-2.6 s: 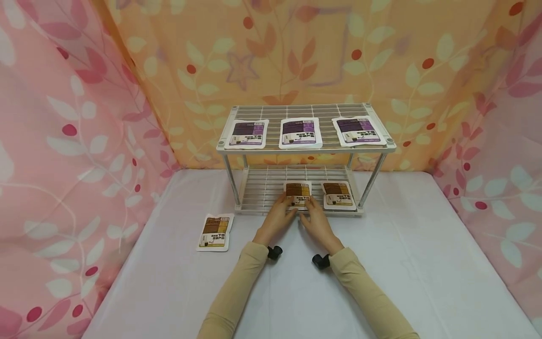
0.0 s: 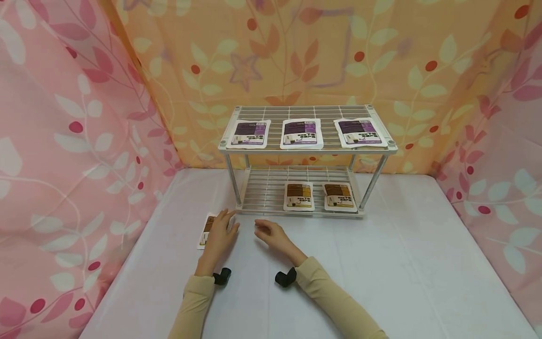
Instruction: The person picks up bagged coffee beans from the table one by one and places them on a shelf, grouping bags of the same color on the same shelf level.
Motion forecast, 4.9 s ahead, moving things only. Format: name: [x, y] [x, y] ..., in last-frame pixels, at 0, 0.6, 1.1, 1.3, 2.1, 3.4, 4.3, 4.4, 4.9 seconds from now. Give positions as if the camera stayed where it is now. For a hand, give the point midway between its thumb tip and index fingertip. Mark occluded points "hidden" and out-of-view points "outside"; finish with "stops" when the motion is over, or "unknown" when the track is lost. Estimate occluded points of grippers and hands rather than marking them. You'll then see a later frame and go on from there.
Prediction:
yellow and brown coffee bag: [215, 232] [217, 231] [216, 231] [218, 232] [222, 231] [248, 220] [259, 209] [260, 206] [261, 198]
left hand: [235, 219] [215, 222] [212, 225] [213, 225] [217, 226] [241, 224] [255, 214] [256, 213] [258, 204]
right hand: [254, 228] [243, 231] [236, 234] [232, 235] [235, 238] [257, 230] [267, 221] [266, 220] [267, 211]

